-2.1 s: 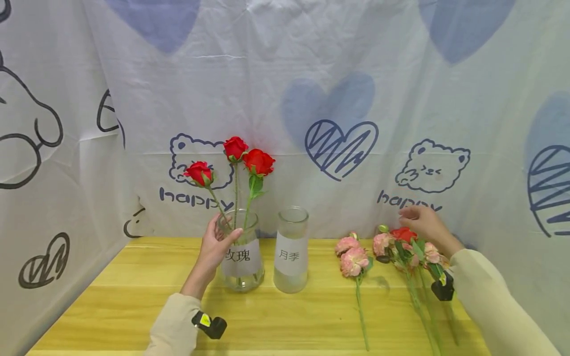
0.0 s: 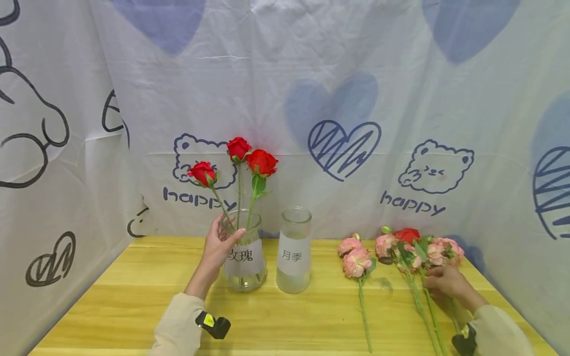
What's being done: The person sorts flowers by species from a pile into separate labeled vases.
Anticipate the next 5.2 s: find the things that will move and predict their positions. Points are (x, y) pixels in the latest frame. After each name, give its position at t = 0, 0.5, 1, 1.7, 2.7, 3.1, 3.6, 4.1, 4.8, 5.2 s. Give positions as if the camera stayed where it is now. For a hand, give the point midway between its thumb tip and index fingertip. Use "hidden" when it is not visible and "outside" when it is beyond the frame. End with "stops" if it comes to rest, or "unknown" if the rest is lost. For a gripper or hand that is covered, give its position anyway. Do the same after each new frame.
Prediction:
red rose with stem: (419, 254) (423, 243) (434, 230) (437, 218) (435, 238) (429, 231) (411, 220) (405, 196) (383, 176) (366, 165)
right hand: (416, 272) (419, 263) (420, 251) (415, 234) (399, 247) (391, 240) (377, 228) (371, 207) (349, 187) (333, 179)

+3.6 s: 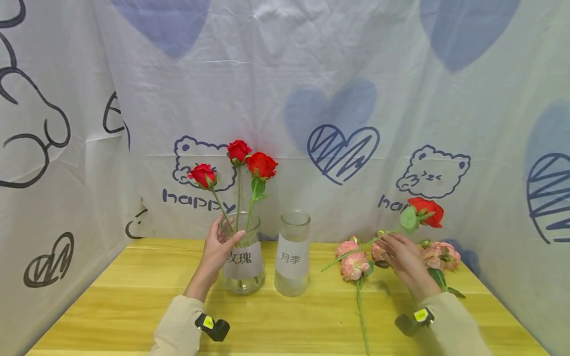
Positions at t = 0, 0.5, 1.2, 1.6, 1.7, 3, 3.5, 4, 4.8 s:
red rose with stem: (409, 222) (402, 199) (381, 180) (364, 169) (359, 169) (276, 146) (243, 148) (227, 185) (227, 185)
right hand: (375, 231) (370, 210) (348, 190) (332, 182) (327, 182) (264, 178) (246, 182) (247, 187) (285, 183)

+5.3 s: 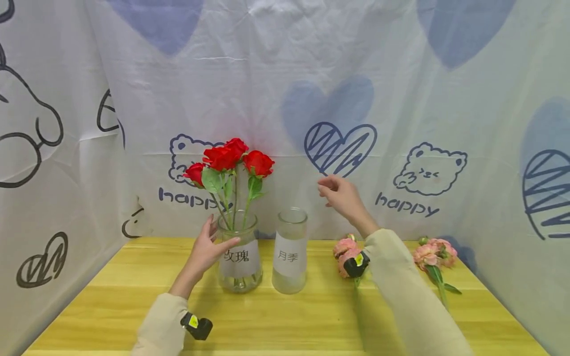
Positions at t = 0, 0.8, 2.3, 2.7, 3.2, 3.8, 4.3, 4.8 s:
short-stemmed pink rose sprig: (346, 261) (346, 261) (346, 261) (346, 261) (356, 269) (354, 254) (368, 244) (388, 240)
left hand: (225, 223) (235, 227) (288, 232) stops
right hand: (315, 185) (352, 212) (356, 268) (353, 278) (350, 284) (349, 270) (354, 259) (364, 248)

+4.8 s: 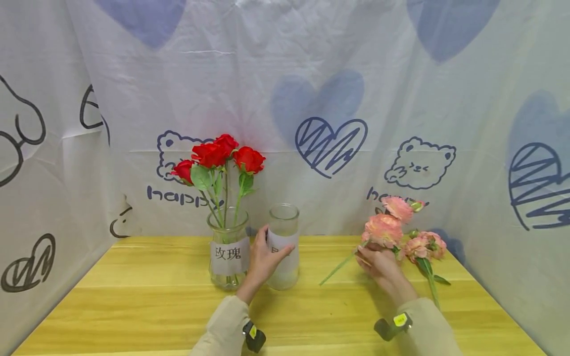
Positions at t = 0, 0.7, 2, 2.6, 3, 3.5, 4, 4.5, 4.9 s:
short-stemmed pink rose sprig: (378, 234) (395, 209) (355, 178) (326, 167) (307, 164) (296, 166) (288, 199) stops
right hand: (356, 243) (365, 214) (328, 185) (307, 181) (296, 184) (292, 189) (297, 192) (308, 199) (324, 213)

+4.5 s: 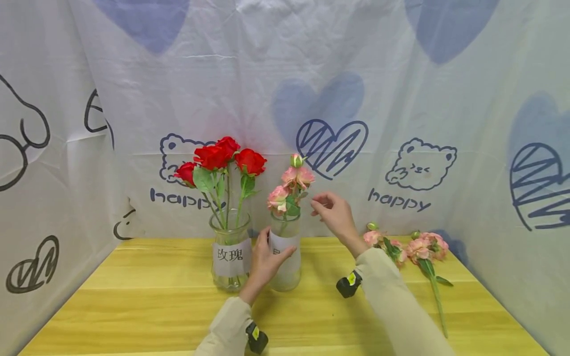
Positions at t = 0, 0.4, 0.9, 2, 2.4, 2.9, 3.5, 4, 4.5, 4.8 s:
long-stemmed pink rose sprig: (391, 252) (391, 252) (391, 252) (391, 252) (391, 252) (391, 256) (396, 231) (404, 219) (415, 212) (426, 216)
right hand: (309, 201) (326, 215) (360, 226) (394, 262) (394, 270) (393, 275) (389, 263) (386, 244) (390, 236) (395, 231)

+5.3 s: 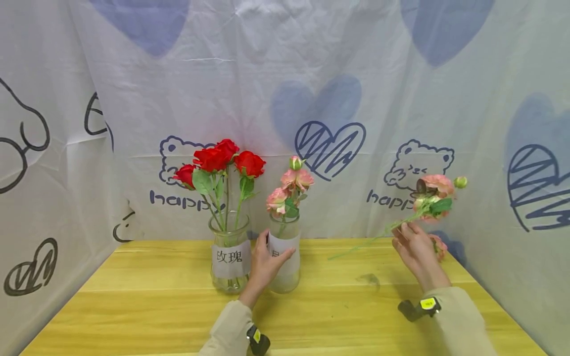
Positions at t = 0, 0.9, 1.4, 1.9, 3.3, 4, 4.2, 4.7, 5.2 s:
long-stemmed pink rose sprig: (425, 210) (406, 174) (391, 166) (380, 147) (310, 185) stops
right hand: (394, 217) (374, 184) (357, 178) (345, 169) (313, 219) (351, 222) (367, 226) (400, 238) (422, 256)

